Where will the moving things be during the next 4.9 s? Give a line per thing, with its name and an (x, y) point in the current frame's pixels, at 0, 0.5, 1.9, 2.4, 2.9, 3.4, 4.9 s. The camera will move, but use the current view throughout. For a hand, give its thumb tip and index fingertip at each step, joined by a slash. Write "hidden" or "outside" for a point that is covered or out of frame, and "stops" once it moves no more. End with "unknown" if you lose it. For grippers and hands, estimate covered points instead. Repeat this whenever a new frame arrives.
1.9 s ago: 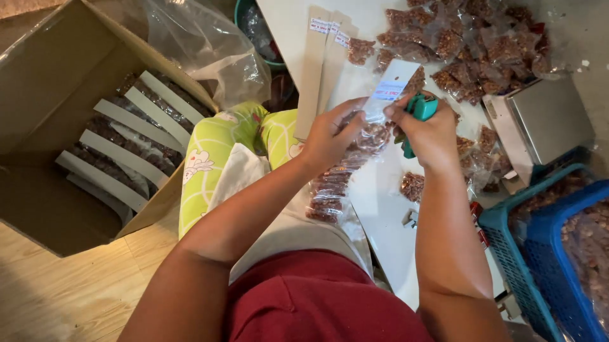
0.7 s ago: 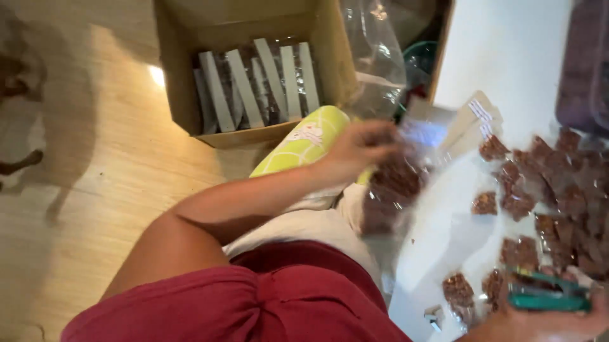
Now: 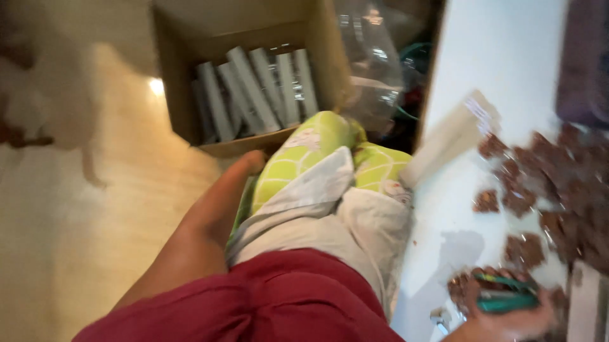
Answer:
green stapler: (506, 293) (480, 237) (477, 239) (458, 241) (488, 231) (500, 215) (497, 214)
labelled cardboard strip: (443, 138) (443, 138) (428, 102) (461, 164) (487, 169) (513, 169) (498, 159)
small clear snack packet: hidden hidden (440, 269) (404, 234) (432, 223) (452, 214) hidden
left hand: (269, 164)/(268, 165) (384, 144)/(381, 135) (383, 165)/(388, 160) (427, 198)/(421, 191) (449, 205)/(451, 201) (448, 200)/(459, 190) (446, 189)/(450, 187)
right hand: (542, 287)/(525, 285) (492, 224)/(490, 227) (451, 234)/(467, 251) (435, 238)/(444, 231) (450, 211)/(469, 216) (547, 200)/(512, 201) (469, 203)/(477, 200)

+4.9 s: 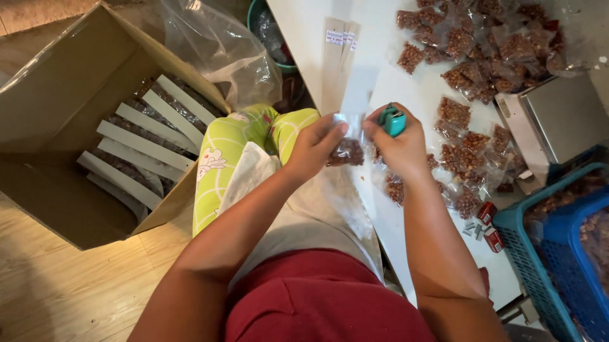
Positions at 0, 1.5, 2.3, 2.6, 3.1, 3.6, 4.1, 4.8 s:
green stapler: (393, 121) (397, 180) (389, 138) (401, 123) (412, 118) (398, 148) (390, 137) (391, 126)
labelled cardboard strip: (363, 71) (351, 88) (373, 77) (407, 71) (386, 86) (352, 89) (374, 88) (416, 94)
small clear snack packet: (346, 150) (326, 176) hidden hidden hidden hidden hidden hidden
small clear snack packet: (386, 118) (386, 118) hidden hidden hidden (373, 144) (350, 160) hidden
small clear snack packet: hidden hidden (350, 161) (357, 157) (361, 172) hidden hidden hidden
left hand: (342, 128)/(346, 123) (333, 152)/(326, 154) (347, 139)/(350, 135) (353, 138)/(362, 118) (355, 146)/(356, 128) (339, 144)/(334, 140) (344, 139)/(353, 137) (363, 142)/(375, 118)
right hand: (366, 126)/(371, 120) (390, 183)/(401, 173) (364, 139)/(371, 137) (430, 89)/(405, 101) (395, 126)/(399, 121) (383, 154)/(388, 143) (366, 140)/(372, 138) (423, 85)/(406, 95)

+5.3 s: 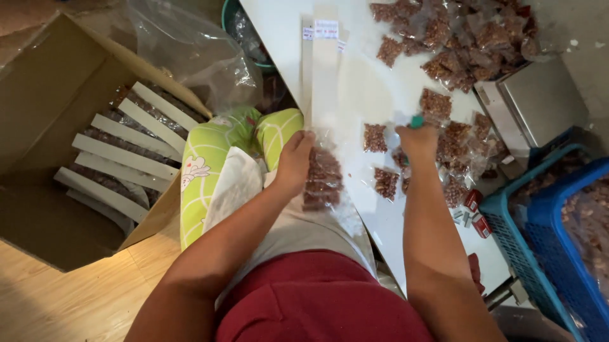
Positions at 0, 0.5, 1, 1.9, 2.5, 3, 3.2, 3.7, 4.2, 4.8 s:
green stapler: (416, 123) (391, 135) (362, 141) (363, 127) (430, 154) (402, 146) (401, 154) (382, 139) (400, 122) (387, 120)
labelled cardboard strip: (324, 106) (324, 110) (344, 114) (371, 105) (345, 119) (327, 115) (312, 124) (344, 113) (357, 114) (349, 121)
small clear snack packet: (375, 138) (363, 146) (340, 162) (337, 162) (335, 161) (328, 155) (320, 152) hidden hidden hidden
small clear snack packet: hidden hidden hidden (403, 151) (403, 151) (390, 145) (390, 138) (341, 160) (343, 160) (345, 157)
left hand: (314, 137)/(319, 138) (319, 137)/(313, 136) (331, 144)/(335, 138) (337, 149)/(341, 125) (337, 137)/(333, 136) (317, 133)/(317, 132) (314, 133)/(313, 132) (334, 137)/(336, 126) stops
right hand: (394, 133)/(404, 133) (376, 152)/(379, 141) (337, 148)/(349, 131) (384, 91)/(372, 109) (423, 164)/(427, 148) (405, 156)/(398, 139) (397, 162)/(399, 149) (361, 152)/(364, 141) (400, 96)/(387, 109) (385, 105)/(379, 110)

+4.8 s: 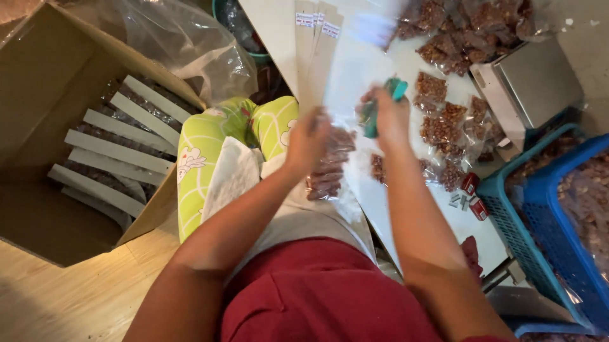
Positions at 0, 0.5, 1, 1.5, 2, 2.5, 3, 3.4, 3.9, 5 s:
green stapler: (383, 103) (398, 141) (371, 115) (389, 90) (367, 92) (419, 125) (381, 80) (394, 70) (405, 86) (403, 76)
labelled cardboard strip: (344, 105) (315, 105) (342, 99) (351, 97) (351, 95) (333, 90) (341, 89) (348, 92) (349, 101) (356, 93)
small clear snack packet: (341, 141) (318, 136) hidden hidden hidden hidden hidden hidden hidden hidden
small clear snack packet: (378, 168) (373, 151) (332, 134) (344, 133) (338, 126) (333, 120) hidden hidden hidden hidden
small clear snack packet: hidden hidden hidden hidden hidden (407, 119) (339, 108) (345, 110) (347, 112) hidden
left hand: (328, 124)/(332, 111) (312, 113)/(310, 109) (327, 113)/(341, 110) (330, 118)/(335, 86) (339, 119)/(339, 91) (330, 96)/(324, 93) (331, 84)/(337, 77) (337, 94)/(343, 65) (337, 98)/(339, 89) (351, 83)/(355, 69)
right hand: (381, 87)/(375, 94) (381, 150)/(383, 147) (348, 115)/(356, 121) (413, 52)/(393, 63) (387, 60)/(377, 65) (405, 128)/(412, 127) (352, 83)/(361, 80) (419, 33)/(400, 43) (416, 65)/(414, 71) (363, 78)/(382, 70)

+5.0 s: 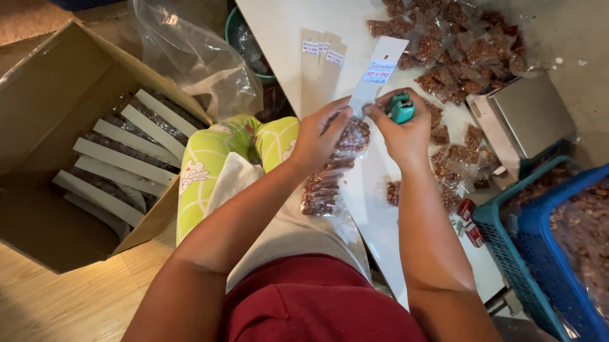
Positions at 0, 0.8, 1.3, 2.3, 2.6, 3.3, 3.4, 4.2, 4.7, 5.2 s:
green stapler: (401, 108) (416, 113) (459, 160) (426, 91) (419, 90) (418, 173) (412, 179) (380, 186) (380, 186) (380, 200)
labelled cardboard strip: (356, 122) (348, 133) (335, 126) (365, 130) (367, 124) (161, 104) (103, 115) (100, 184) stops
small clear snack packet: hidden hidden (443, 150) (372, 134) hidden hidden hidden hidden hidden hidden
left hand: (352, 113)/(356, 99) (349, 120)/(356, 110) (344, 102)/(339, 104) (367, 112)/(374, 82) (375, 124)/(382, 100) (61, 159)/(50, 135) (29, 154)/(40, 148) (191, 162)/(201, 164) (205, 187)/(203, 187) (217, 163)/(202, 167)
right hand: (364, 108)/(381, 101) (433, 92)/(426, 94) (446, 157)/(455, 156) (466, 58)/(439, 64) (468, 66)/(447, 67) (429, 167)/(411, 157) (423, 170)/(406, 162) (392, 166)/(384, 171) (391, 164)/(385, 170) (369, 197)/(373, 193)

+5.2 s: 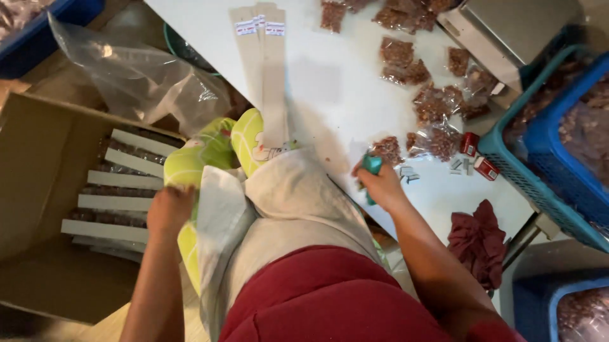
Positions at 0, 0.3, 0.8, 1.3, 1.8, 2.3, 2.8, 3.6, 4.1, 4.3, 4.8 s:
green stapler: (371, 169) (419, 144) (387, 118) (326, 130) (336, 141) (344, 124) (341, 106) (377, 129) (349, 128) (338, 113) (335, 93)
labelled cardboard strip: (274, 81) (274, 81) (262, 84) (247, 88) (281, 73) (284, 66) (299, 52) (254, 68) (285, 63) (292, 55) (321, 36)
small clear snack packet: (385, 150) (387, 153) (345, 135) (325, 148) (300, 165) (312, 158) (312, 147) (286, 149) hidden hidden hidden
small clear snack packet: hidden hidden hidden (388, 123) (388, 123) hidden hidden (389, 119) (297, 159) (298, 156) (293, 149)
left hand: (195, 187)/(185, 193) (273, 126)/(253, 117) (260, 131)/(243, 130) (247, 141)/(251, 136) (290, 139)/(288, 134) (293, 138)/(294, 129) (294, 138)/(292, 118) (266, 127)/(267, 114) (287, 131)/(293, 125) (289, 128)/(302, 124) (287, 134)/(286, 98)
right hand: (358, 171)/(362, 164) (392, 157)/(439, 125) (369, 126)/(390, 109) (336, 140)/(325, 123) (315, 154)/(314, 142) (313, 138)/(327, 133) (349, 60)/(336, 82) (368, 141)/(383, 122) (326, 146)/(327, 134) (306, 127)/(316, 116) (351, 45)/(334, 61)

